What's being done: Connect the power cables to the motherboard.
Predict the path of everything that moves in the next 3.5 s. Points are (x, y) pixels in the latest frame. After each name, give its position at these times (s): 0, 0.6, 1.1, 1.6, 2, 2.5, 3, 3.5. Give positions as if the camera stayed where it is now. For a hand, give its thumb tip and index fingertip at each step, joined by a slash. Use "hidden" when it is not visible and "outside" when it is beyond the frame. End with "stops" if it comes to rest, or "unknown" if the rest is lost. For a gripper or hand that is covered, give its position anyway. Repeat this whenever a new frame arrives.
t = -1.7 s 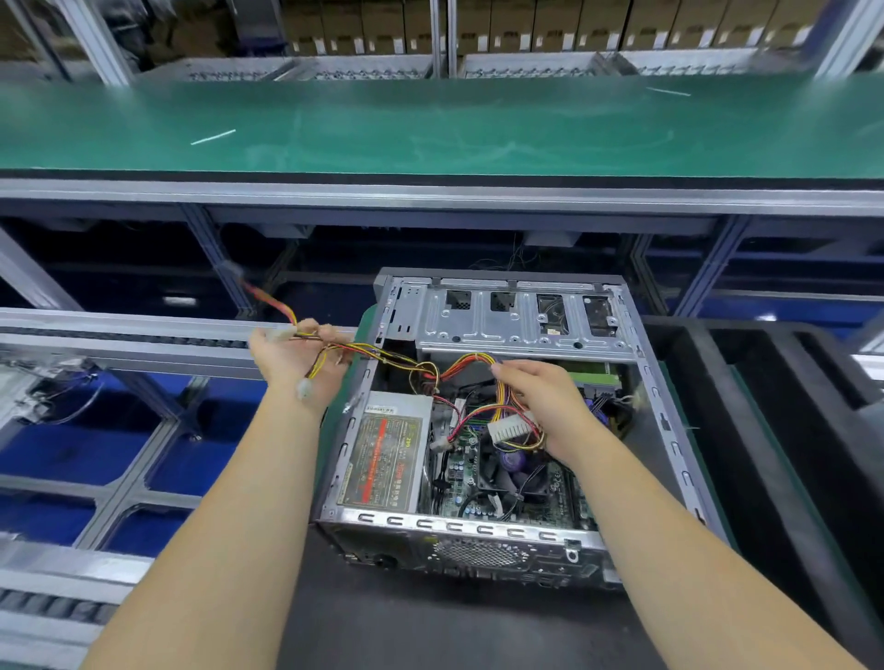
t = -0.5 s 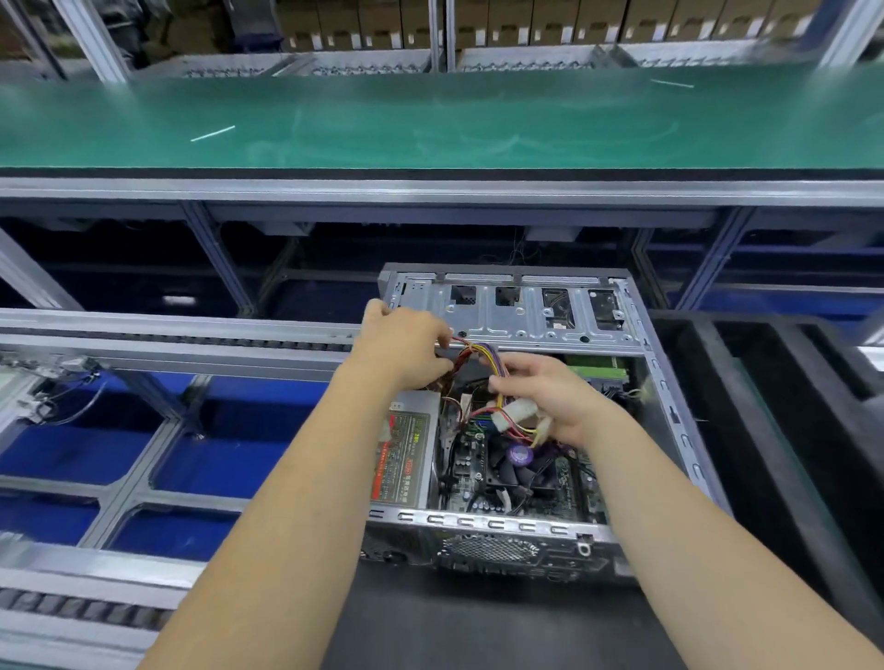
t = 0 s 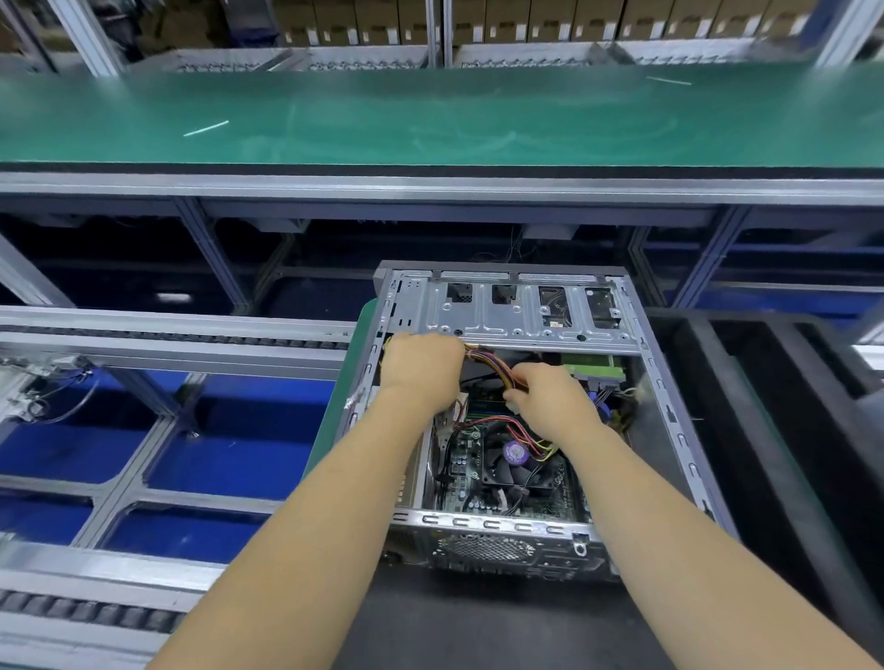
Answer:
multicolored main power cable with wide white connector: (503, 370) (507, 384) (496, 392) (490, 373) (509, 359) (511, 362) (509, 361) (487, 356)
yellow and red drive power cables with small connectors: (452, 355) (465, 360) (465, 357) (406, 287) (411, 343) (403, 364) stops
left hand: (438, 364)/(442, 365) (437, 357)/(445, 343) (435, 349)/(449, 344) (403, 291)/(419, 297) (400, 305)/(398, 334) (471, 391)/(472, 385) (493, 391)/(490, 381) (510, 393)/(508, 386)
right hand: (507, 390)/(520, 401) (542, 411)/(532, 405) (527, 405)/(507, 406) (509, 401)/(506, 394) (522, 379)/(532, 395) (531, 402)/(531, 396) (519, 383)/(530, 382) (513, 360)/(520, 379)

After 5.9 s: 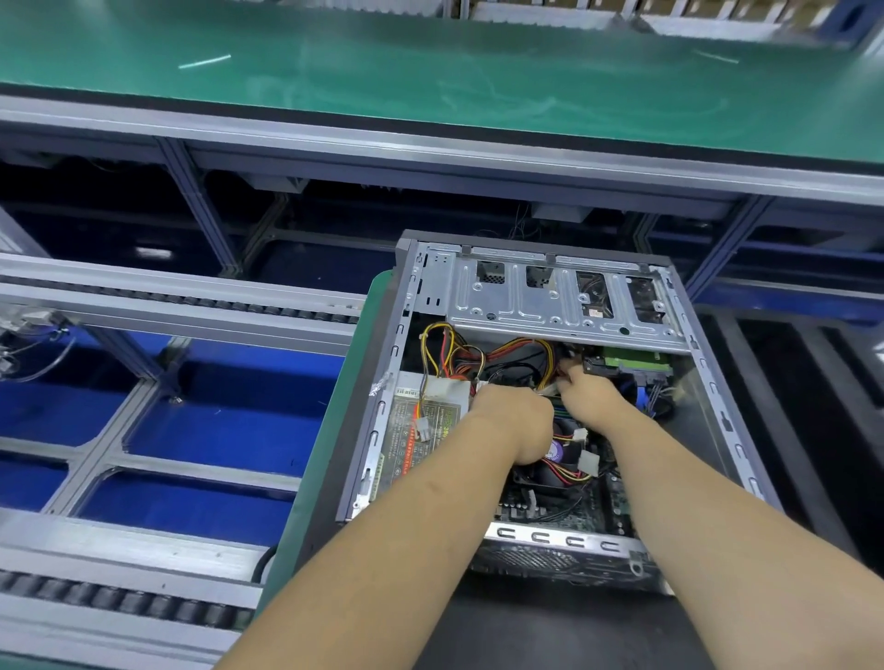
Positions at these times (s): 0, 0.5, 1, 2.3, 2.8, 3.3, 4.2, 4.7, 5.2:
multicolored main power cable with wide white connector: (532, 344) (539, 345) (547, 346) (546, 345) (550, 354) stops
left hand: (531, 418)/(523, 431) (538, 417)/(524, 425) (540, 416)/(526, 425) (595, 454)/(589, 439) (606, 481)/(595, 478) (598, 477)/(573, 481) (600, 483)/(581, 485) (602, 487)/(599, 480) (600, 485)/(597, 476)

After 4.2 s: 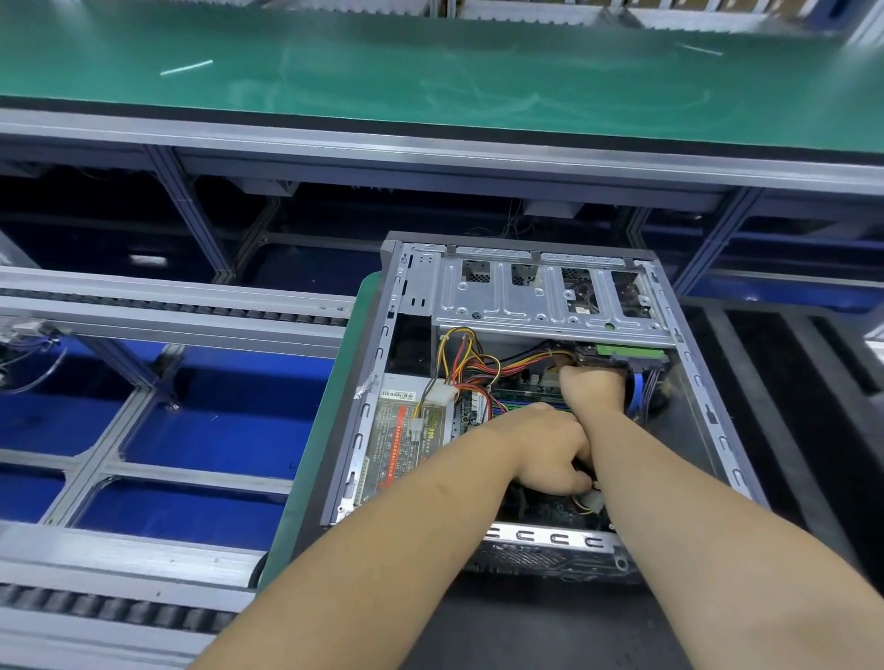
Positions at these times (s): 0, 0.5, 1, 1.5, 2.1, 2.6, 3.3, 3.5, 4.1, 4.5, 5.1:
left hand: (587, 479)/(569, 481) (589, 483)/(586, 475) (587, 480)/(585, 471) (589, 478)/(585, 472) (591, 479)/(586, 471) (591, 478)/(587, 470) (588, 477)/(590, 470) (581, 446)/(589, 460) (516, 385)/(519, 392) (516, 386)/(523, 386) (524, 385)/(524, 392)
right hand: (570, 372)/(572, 390) (574, 369)/(571, 390) (579, 356)/(571, 387) (563, 369)/(565, 385) (554, 361)/(574, 401) (574, 369)/(572, 395) (558, 348)/(562, 388) (558, 375)/(564, 385) (543, 365)/(558, 374) (541, 354)/(556, 379) (588, 372)/(577, 370)

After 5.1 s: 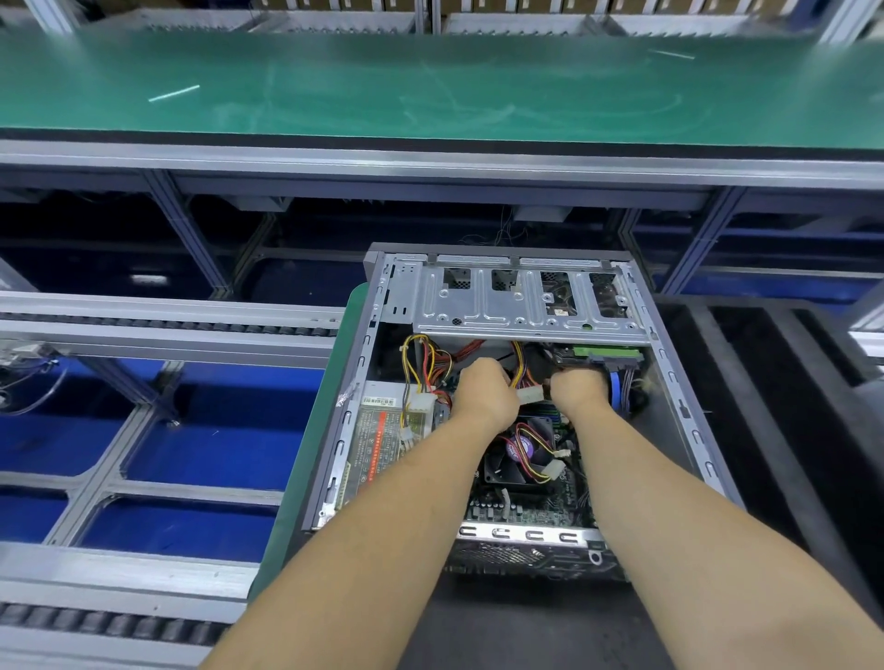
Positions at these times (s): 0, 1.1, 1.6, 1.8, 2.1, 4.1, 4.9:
right hand: (571, 373)/(561, 372) (536, 365)/(544, 378) (551, 375)/(552, 382) (561, 370)/(558, 390) (558, 371)/(559, 390) (551, 386)/(553, 387) (566, 375)/(552, 373)

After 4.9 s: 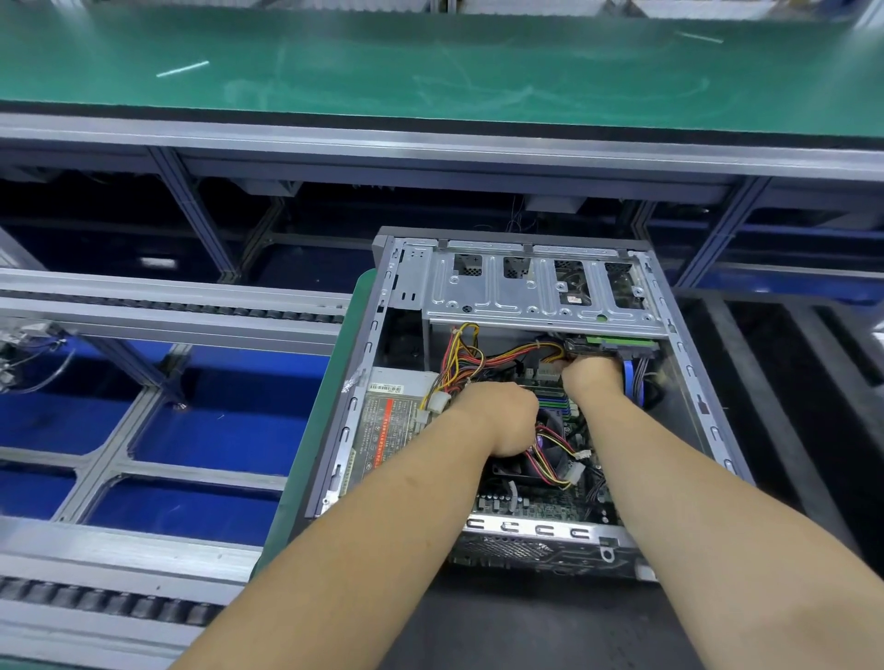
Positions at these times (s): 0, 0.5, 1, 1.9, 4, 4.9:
left hand: (515, 417)/(511, 422) (518, 418)/(515, 419) (521, 416)/(520, 411) (523, 416)/(526, 407) stops
right hand: (578, 367)/(563, 364) (554, 349)/(561, 378) (553, 355)/(560, 382) (575, 371)/(570, 383) (567, 372)/(571, 383) (572, 366)/(571, 382)

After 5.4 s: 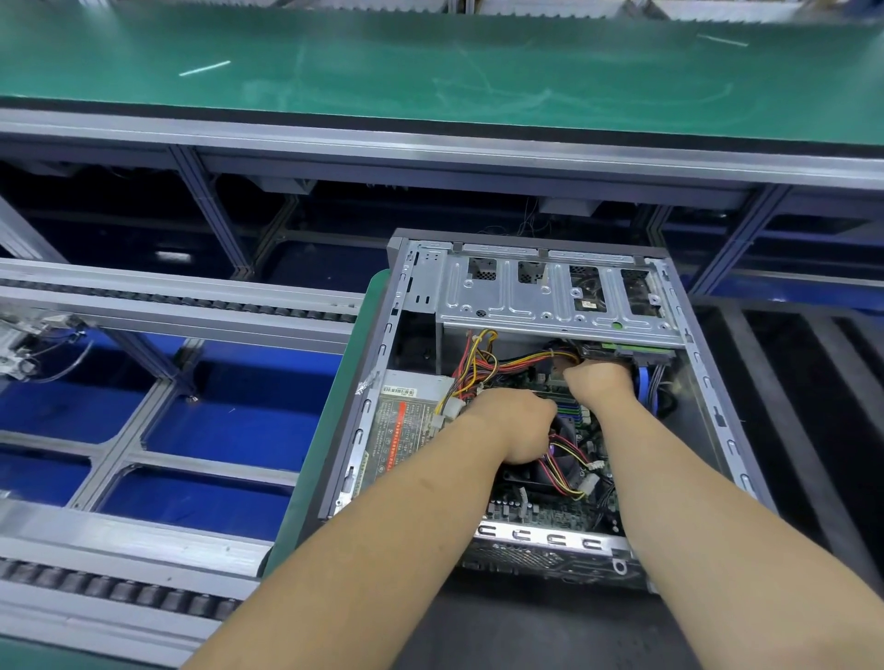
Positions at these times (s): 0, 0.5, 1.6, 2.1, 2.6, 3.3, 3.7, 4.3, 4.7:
left hand: (536, 424)/(537, 414) (536, 424)/(539, 413) (538, 423)/(538, 417) (536, 420)/(538, 417) (536, 420)/(538, 416) (536, 420)/(537, 415) (535, 420)/(536, 416) (557, 410)/(538, 403) (472, 369)/(468, 325)
right hand: (568, 371)/(570, 381) (573, 360)/(577, 389) (564, 365)/(578, 382) (561, 362)/(580, 387) (569, 364)/(570, 377) (556, 376)/(569, 396) (572, 383)/(563, 381) (568, 373)/(584, 410) outside

